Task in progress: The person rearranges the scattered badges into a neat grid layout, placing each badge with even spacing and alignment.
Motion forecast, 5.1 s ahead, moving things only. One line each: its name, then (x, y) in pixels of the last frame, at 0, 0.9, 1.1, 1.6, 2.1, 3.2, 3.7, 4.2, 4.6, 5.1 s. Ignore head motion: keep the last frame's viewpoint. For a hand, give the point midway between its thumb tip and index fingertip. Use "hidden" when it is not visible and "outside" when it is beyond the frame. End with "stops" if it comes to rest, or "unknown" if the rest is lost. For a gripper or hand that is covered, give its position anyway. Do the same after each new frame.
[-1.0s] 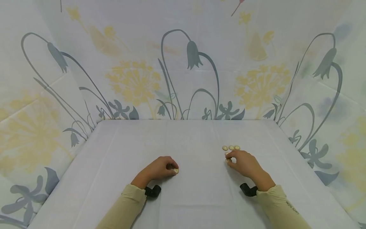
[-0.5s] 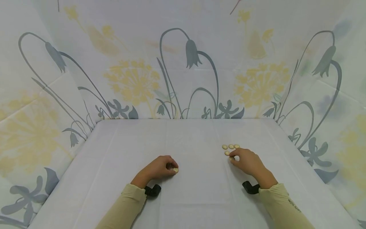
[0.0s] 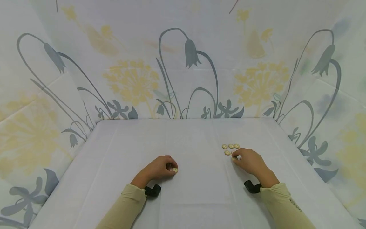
small round cream badge: (176, 170) (176, 169) (176, 169) (181, 164) (194, 161) (216, 161) (222, 160) (226, 160) (229, 159) (230, 160)
left hand: (178, 170) (179, 170) (179, 169) (184, 165) (197, 161) (218, 162) (225, 161) (229, 160) (231, 159) (233, 160)

